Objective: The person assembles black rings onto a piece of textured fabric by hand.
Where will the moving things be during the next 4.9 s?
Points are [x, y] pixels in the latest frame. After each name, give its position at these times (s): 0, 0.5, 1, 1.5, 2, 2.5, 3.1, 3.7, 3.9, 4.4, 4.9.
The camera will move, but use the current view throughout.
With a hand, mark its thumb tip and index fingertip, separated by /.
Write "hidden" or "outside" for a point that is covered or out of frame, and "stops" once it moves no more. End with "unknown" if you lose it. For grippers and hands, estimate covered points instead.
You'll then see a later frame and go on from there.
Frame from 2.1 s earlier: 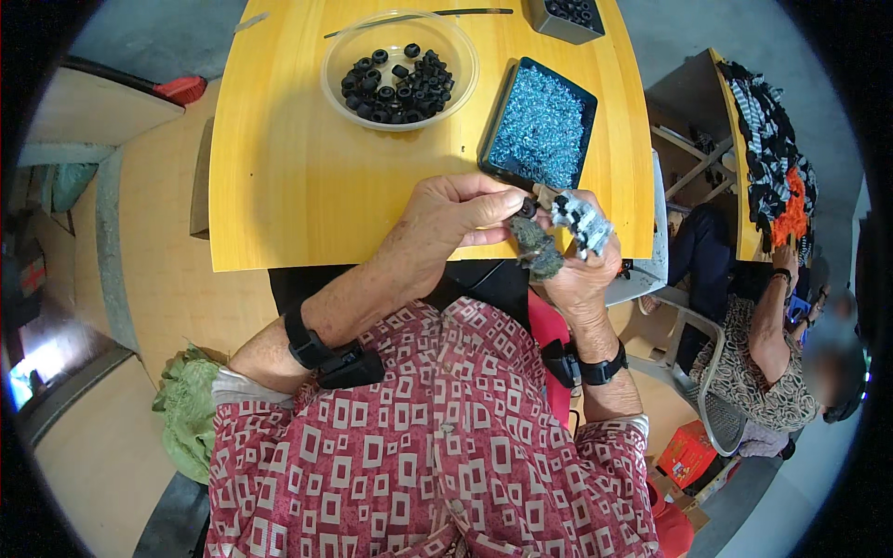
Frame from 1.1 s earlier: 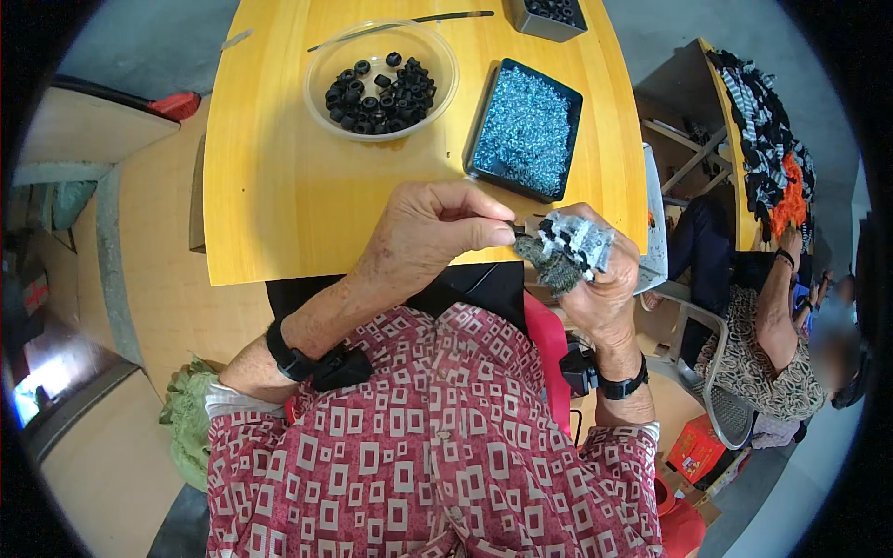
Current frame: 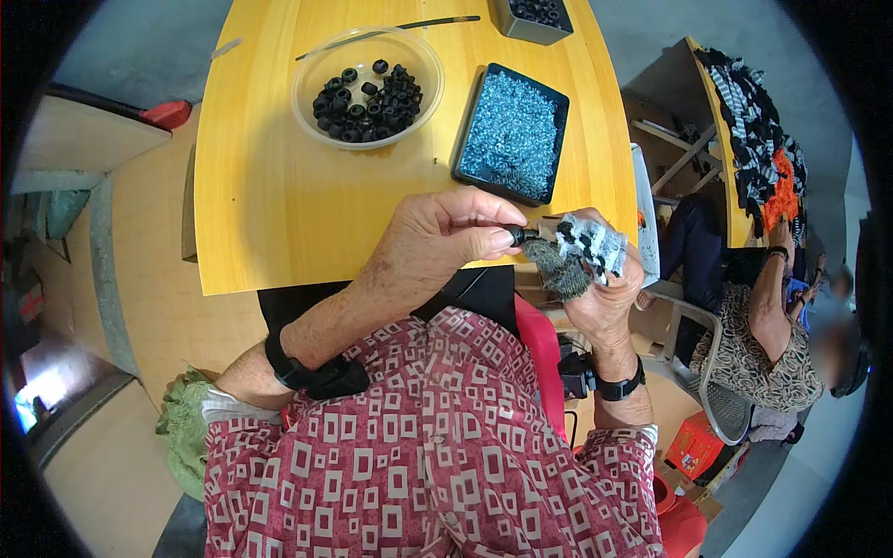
black plastic ring: [513, 236] [507, 223] [503, 221] [511, 223] [513, 221] [514, 213] [524, 233] [537, 241] [532, 244] [524, 250] [529, 238]
left hand: [503, 242]/[517, 224] [500, 231]/[509, 217] [492, 229]/[498, 214] [500, 223]/[504, 209] [503, 224]/[510, 217] [506, 217]/[512, 209] [511, 228]/[518, 222] [525, 231]/[532, 226] [523, 237]/[528, 224] [512, 243]/[518, 227] [519, 214]/[528, 200]
right hand: [546, 254]/[552, 239] [535, 254]/[538, 236] [529, 251]/[526, 232] [508, 245]/[521, 228] [506, 247]/[517, 232] [508, 241]/[526, 216] [520, 251]/[541, 233] [524, 256]/[548, 245] [522, 260]/[545, 245] [526, 265]/[539, 246] [523, 249]/[544, 236]

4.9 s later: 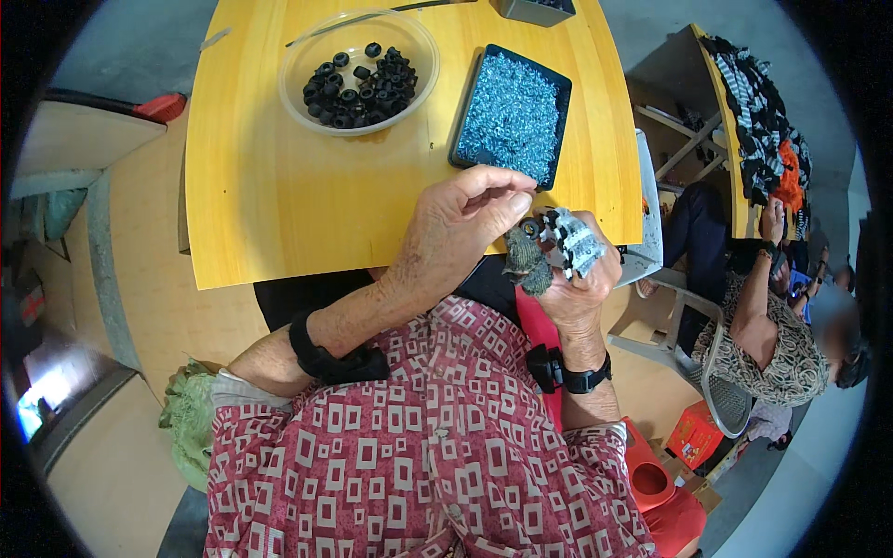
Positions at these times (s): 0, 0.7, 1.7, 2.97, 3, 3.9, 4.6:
black plastic ring: [530, 227] [505, 226] [530, 208] [560, 209] [562, 208] [608, 211] [551, 218]
left hand: [520, 203]/[529, 189] [520, 148]/[563, 177] [518, 199]/[524, 208] [521, 204]/[532, 217] [522, 205]/[533, 218] [528, 219]/[531, 228] [522, 211]/[527, 198]
right hand: [524, 238]/[545, 226] [491, 226]/[512, 218] [515, 225]/[538, 200] [543, 229]/[571, 211] [545, 228]/[574, 213] [592, 218]/[621, 213] [552, 238]/[575, 230]

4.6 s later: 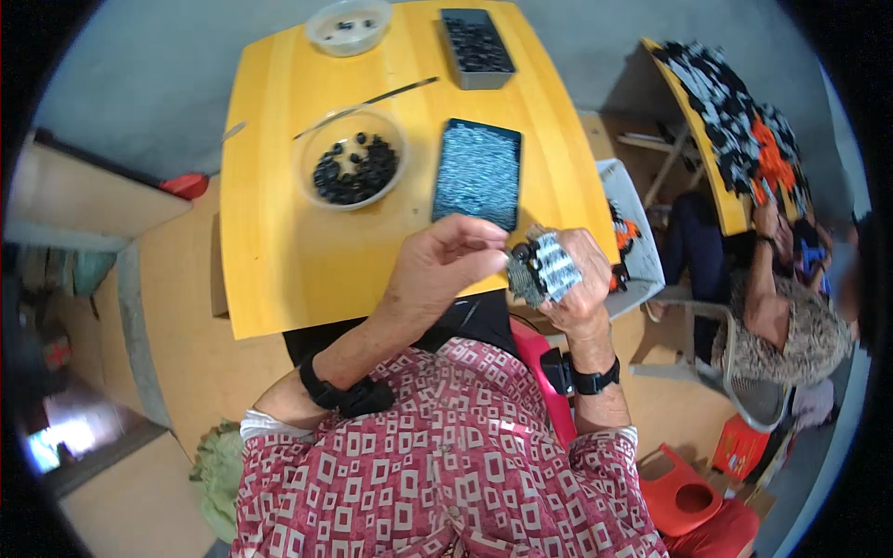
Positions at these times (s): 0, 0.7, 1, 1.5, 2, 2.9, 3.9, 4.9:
black plastic ring: [520, 252] [179, 233] hidden hidden hidden hidden hidden hidden
left hand: [491, 250]/[495, 240] [175, 240]/[173, 229] [200, 227]/[201, 216] [350, 141]/[355, 138] [363, 134]/[367, 125] [437, 259]/[439, 258] [432, 251]/[439, 250] [426, 249]/[435, 239]
right hand: [525, 270]/[542, 259] [479, 262]/[482, 246] [495, 267]/[495, 251] [518, 276]/[517, 259] [521, 284]/[525, 267] [465, 289]/[472, 273] [465, 290]/[465, 267] [511, 195]/[494, 181]

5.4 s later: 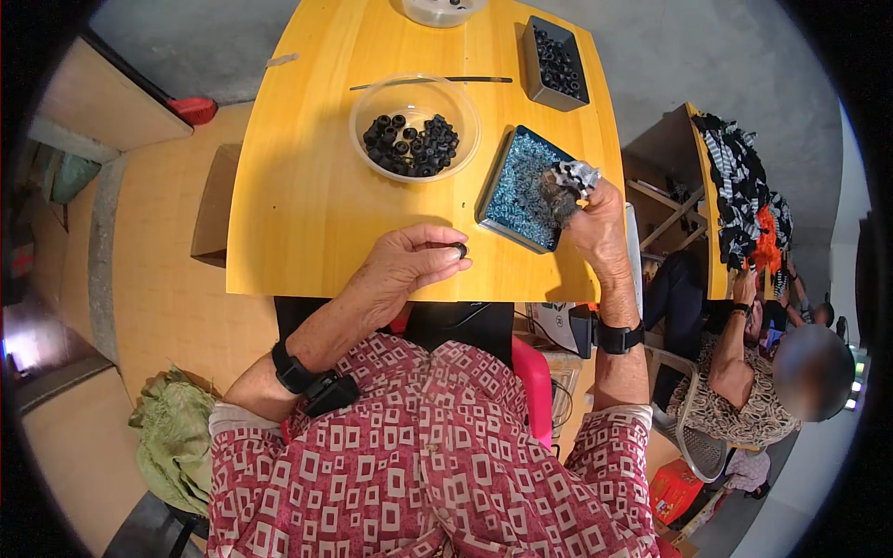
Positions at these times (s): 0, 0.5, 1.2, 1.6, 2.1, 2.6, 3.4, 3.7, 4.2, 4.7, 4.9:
black plastic ring: [459, 250] [491, 242] [509, 253] [504, 258] [504, 253] [504, 256] [488, 242] stops
left hand: [452, 253]/[459, 239] [482, 242]/[493, 233] [495, 250]/[504, 243] [496, 261]/[504, 248] [490, 256]/[494, 247] [492, 256]/[500, 244] [480, 233]/[492, 233] [478, 234]/[489, 235] [478, 242]/[487, 238] [475, 242]/[483, 234] [472, 240]/[479, 234]
right hand: [549, 200]/[545, 183] [558, 234]/[551, 216] [523, 270]/[529, 252] [523, 270]/[530, 247] [516, 277]/[525, 257] [514, 282]/[524, 261] [522, 288]/[525, 265] [513, 275]/[520, 253] [508, 273]/[510, 254] [505, 270]/[512, 254] [507, 265]/[515, 251]

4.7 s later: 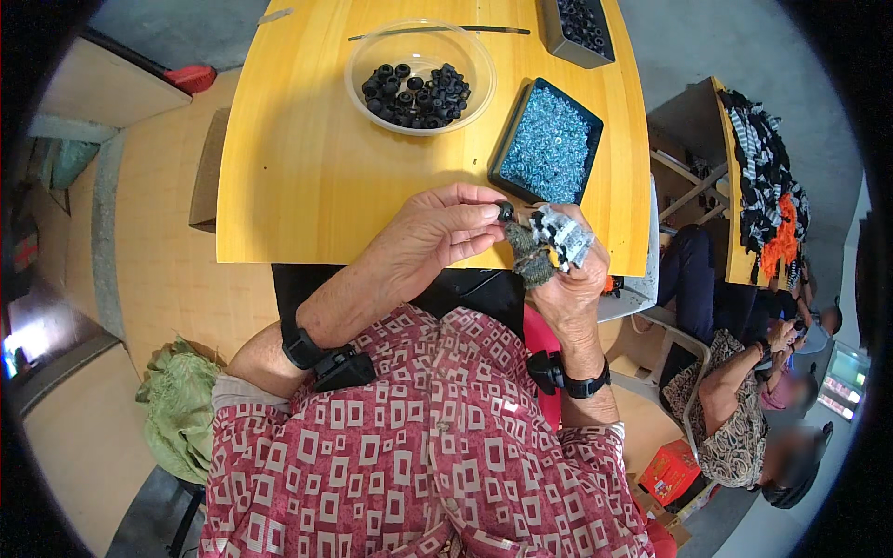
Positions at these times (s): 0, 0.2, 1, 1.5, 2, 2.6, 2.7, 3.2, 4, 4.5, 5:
black plastic ring: [504, 211] [503, 210] [499, 209] [498, 207] [500, 207] [498, 209] [497, 209] [496, 210] [453, 213] [465, 217] [464, 215]
left hand: [487, 210]/[497, 201] [484, 209]/[492, 200] [484, 208]/[490, 201] [483, 208]/[487, 196] [483, 208]/[485, 199] [483, 207]/[482, 201] [484, 208]/[485, 203] [484, 215]/[492, 198] [445, 218]/[455, 204] [455, 220]/[466, 208] [456, 219]/[466, 207]
right hand: [519, 243]/[528, 227] [521, 238]/[532, 224] [522, 233]/[527, 219] [523, 230]/[536, 218] [510, 231]/[524, 218] [505, 236]/[517, 217] [504, 237]/[516, 217] [514, 244]/[518, 222] [489, 88]/[484, 80] [471, 90]/[461, 77] [463, 78]/[458, 71]

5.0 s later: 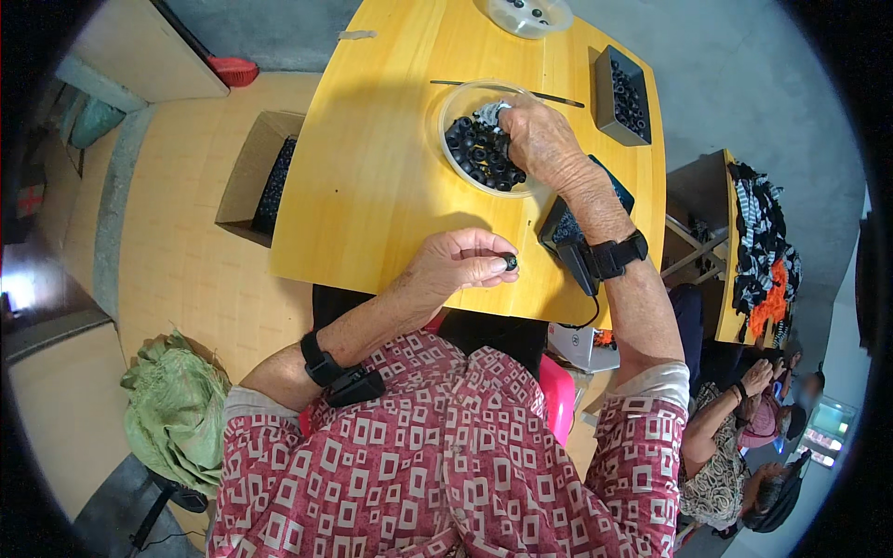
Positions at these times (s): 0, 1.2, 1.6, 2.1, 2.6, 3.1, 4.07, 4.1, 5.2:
black plastic ring: [508, 261] [532, 240] [534, 243] [566, 252] [568, 255] [563, 258] [561, 258] [559, 258] [549, 268]
small black ring insert: hidden [543, 242] [558, 247] [575, 253] [582, 256] [574, 259] hidden hidden [560, 268]
left hand: [502, 263]/[509, 254] [526, 243]/[531, 225] [528, 247]/[532, 232] [563, 250]/[566, 236] [564, 254]/[569, 239] [559, 257]/[562, 247] [549, 262]/[555, 251] [549, 263]/[555, 251] [542, 269]/[546, 257]
right hand: [518, 138]/[514, 130] [558, 264]/[558, 249] [560, 279]/[568, 263] [582, 277]/[589, 258] [591, 281]/[599, 263] [585, 283]/[591, 268] [578, 289]/[580, 271] [578, 290]/[580, 270] [581, 295]/[572, 279]

